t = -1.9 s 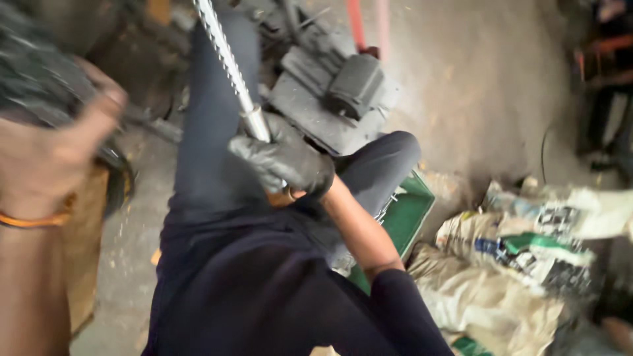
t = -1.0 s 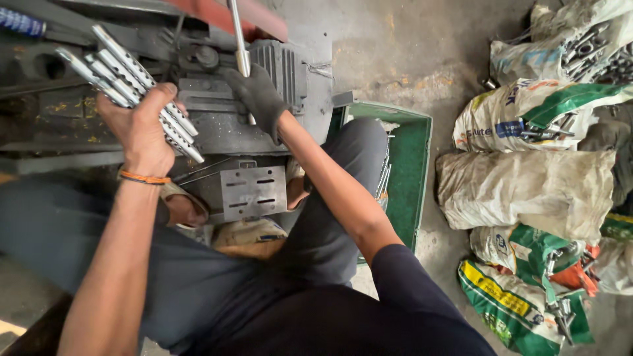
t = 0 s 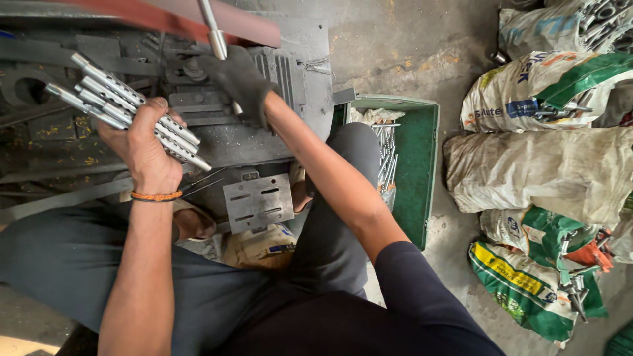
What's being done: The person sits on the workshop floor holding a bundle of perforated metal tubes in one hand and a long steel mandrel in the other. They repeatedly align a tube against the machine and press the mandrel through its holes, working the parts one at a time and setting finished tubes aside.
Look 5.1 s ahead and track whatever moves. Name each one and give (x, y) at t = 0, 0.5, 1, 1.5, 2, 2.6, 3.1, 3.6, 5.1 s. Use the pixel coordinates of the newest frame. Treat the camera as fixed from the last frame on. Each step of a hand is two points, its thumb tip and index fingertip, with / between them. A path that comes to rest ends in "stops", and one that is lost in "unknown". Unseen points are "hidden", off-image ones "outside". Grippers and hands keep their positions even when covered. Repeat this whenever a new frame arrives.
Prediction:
bundle of perforated metal tubes: (129, 109) (138, 111) (141, 110) (141, 110) (145, 111) (152, 111) (154, 109) (151, 89) (162, 139)
long steel mandrel: (219, 44) (216, 37) (218, 34) (222, 36) (220, 37) (220, 37) (207, 37) (235, 69) (291, 199)
perforated metal tube: (208, 13) (208, 8) (212, 4) (218, 6) (217, 8) (216, 7) (196, 2) (215, 34) hidden
left hand: (157, 100)/(132, 95) (165, 104)/(144, 98) (167, 103)/(149, 97) (166, 102)/(151, 99) (170, 104)/(156, 100) (182, 103)/(166, 101) (187, 107)/(172, 102) (190, 99)/(120, 82) (149, 99)/(164, 98)
right hand: (201, 61)/(213, 75) (191, 47)/(199, 67) (197, 44)/(208, 68) (201, 48)/(209, 62) (201, 52)/(204, 64) (200, 53)/(201, 64) (192, 53)/(195, 64) (220, 98)/(220, 100) (300, 225)/(296, 228)

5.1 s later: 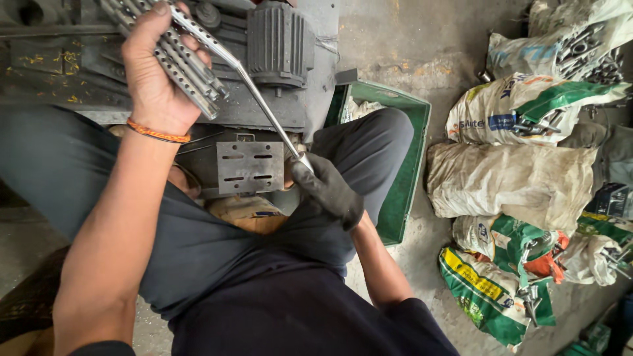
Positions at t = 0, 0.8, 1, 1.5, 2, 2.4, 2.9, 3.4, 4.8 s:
bundle of perforated metal tubes: (170, 54) (170, 54) (169, 51) (169, 49) (172, 49) (172, 49) (165, 29) (173, 41) (208, 46)
long steel mandrel: (290, 145) (263, 49) (258, 52) (250, 28) outside outside outside (395, 203) (282, 67)
perforated metal tube: (201, 34) outside outside outside outside outside outside hidden hidden
left hand: (166, 5)/(179, 11) (206, 41)/(195, 41) (200, 38)/(186, 40) (198, 34)/(188, 38) (198, 35)/(188, 37) (195, 34)/(187, 39) (165, 12)/(171, 16) (171, 3)/(177, 6) (234, 40)/(224, 34)
right hand: (298, 168)/(290, 179) (244, 57)/(253, 71) (239, 61)/(247, 72) (232, 42)/(240, 50) outside/(227, 5) outside (257, 1)/(246, 5) (413, 171)/(413, 192) (267, 82)/(264, 76)

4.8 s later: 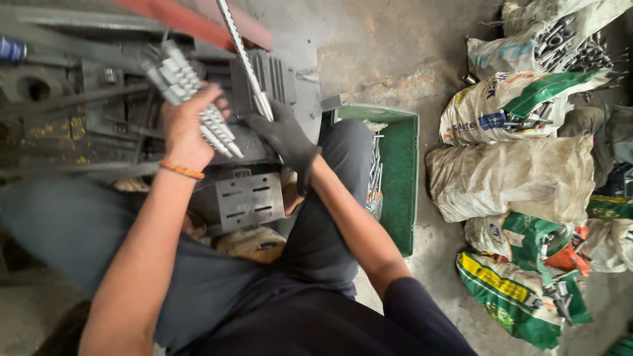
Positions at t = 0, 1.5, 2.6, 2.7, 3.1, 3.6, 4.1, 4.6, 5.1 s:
bundle of perforated metal tubes: (193, 99) (179, 111) (178, 108) (179, 108) (178, 105) (173, 101) (174, 101) (173, 105) (174, 107)
long steel mandrel: (264, 106) (238, 95) (228, 84) (229, 83) (227, 76) (229, 65) (225, 55) (218, 44) (215, 38)
perforated metal tube: (238, 44) (225, 45) (217, 41) (218, 41) (217, 37) (220, 32) (216, 25) (212, 19) (209, 16)
left hand: (216, 91)/(207, 86) (192, 99)/(187, 101) (191, 97)/(186, 98) (191, 97)/(186, 98) (193, 94)/(188, 97) (184, 88)/(181, 96) stops
right hand: (252, 122)/(248, 116) (230, 109)/(237, 106) (218, 100)/(226, 98) (218, 100)/(227, 99) (217, 92)/(224, 94) (217, 83)/(224, 83) (207, 67)/(217, 74) (198, 50)/(210, 68) (195, 40)/(201, 59)

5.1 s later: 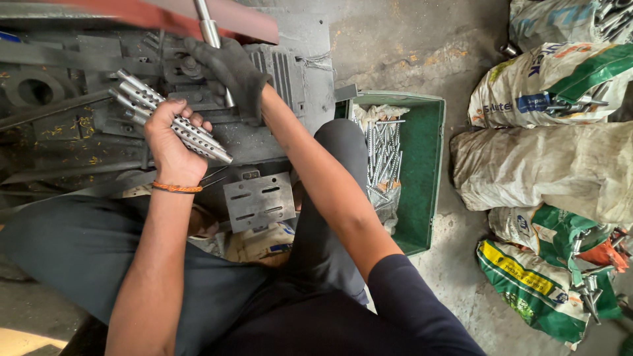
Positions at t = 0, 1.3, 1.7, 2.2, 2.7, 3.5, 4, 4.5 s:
bundle of perforated metal tubes: (170, 118) (170, 119) (170, 119) (170, 114) (181, 103) (240, 139) (165, 147) (177, 145)
long steel mandrel: (211, 35) (206, 35) (205, 35) (214, 64) (250, 97) (298, 176) (293, 201) (289, 205)
perforated metal tube: (202, 9) (200, 14) (199, 14) (197, 26) (227, 47) hidden hidden hidden
perforated metal tube: hidden hidden hidden hidden hidden hidden (186, 114) (199, 122)
left hand: (180, 101)/(177, 108) (180, 105)/(177, 109) (180, 101)/(178, 107) (192, 102)/(180, 101) (209, 96)/(187, 94) (215, 147)/(220, 132) (129, 95)/(146, 110) (186, 112)/(199, 110)
right hand: (188, 40)/(196, 60) (188, 53)/(193, 68) (186, 53)/(194, 68) (196, 80)/(201, 90) (239, 115)/(246, 121) (294, 199)/(295, 189) (313, 229)/(303, 232) (282, 221)/(282, 217)

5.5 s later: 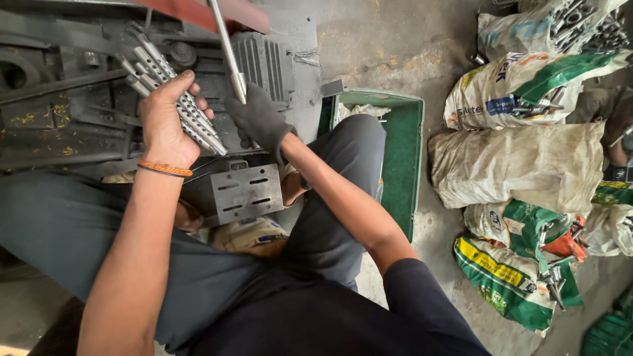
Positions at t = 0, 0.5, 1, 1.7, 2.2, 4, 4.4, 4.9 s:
bundle of perforated metal tubes: (173, 95) (172, 95) (170, 95) (171, 99) (166, 102) (193, 114) (195, 116) (178, 109)
long steel mandrel: (238, 87) (230, 78) (221, 52) (213, 21) (210, 21) (409, 244) (317, 197) (291, 198)
perforated metal tube: (224, 36) (215, 28) (212, 19) (208, 0) (205, 2) hidden hidden hidden
left hand: (188, 75)/(187, 81) (187, 74)/(185, 80) (185, 74)/(183, 81) (186, 78)/(184, 85) (173, 81)/(171, 87) (144, 75)/(168, 91) (164, 76)/(170, 95) (180, 71)/(178, 77)
right hand: (226, 99)/(232, 103) (217, 91)/(226, 94) (209, 69)/(215, 70) (189, 26)/(202, 49) (190, 28)/(200, 51) (412, 209)/(417, 224) (320, 223)/(308, 216) (288, 214)/(286, 212)

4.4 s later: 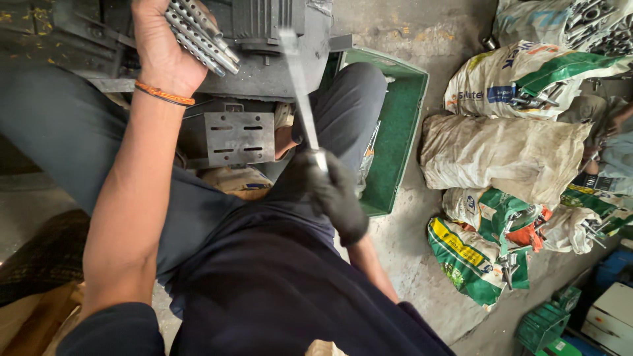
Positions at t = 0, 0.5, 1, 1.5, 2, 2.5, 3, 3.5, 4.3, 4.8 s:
bundle of perforated metal tubes: (198, 38) (182, 24) (190, 21) (149, 13) (136, 14) stops
long steel mandrel: (313, 141) (286, 139) (265, 50) (237, 21) (235, 23) (230, 20) (230, 19) (223, 2) outside outside
perforated metal tube: hidden (208, 24) outside outside outside outside outside outside outside outside
left hand: outside/(173, 8) outside (220, 2)/(207, 7) outside outside outside outside outside outside outside
right hand: (312, 165)/(301, 159) (282, 153)/(280, 153) (248, 58)/(249, 68) (222, 27)/(230, 33) (221, 34)/(230, 36) (215, 34)/(227, 36) (216, 34)/(228, 37) (210, 16)/(220, 23) (207, 1)/(219, 6) outside

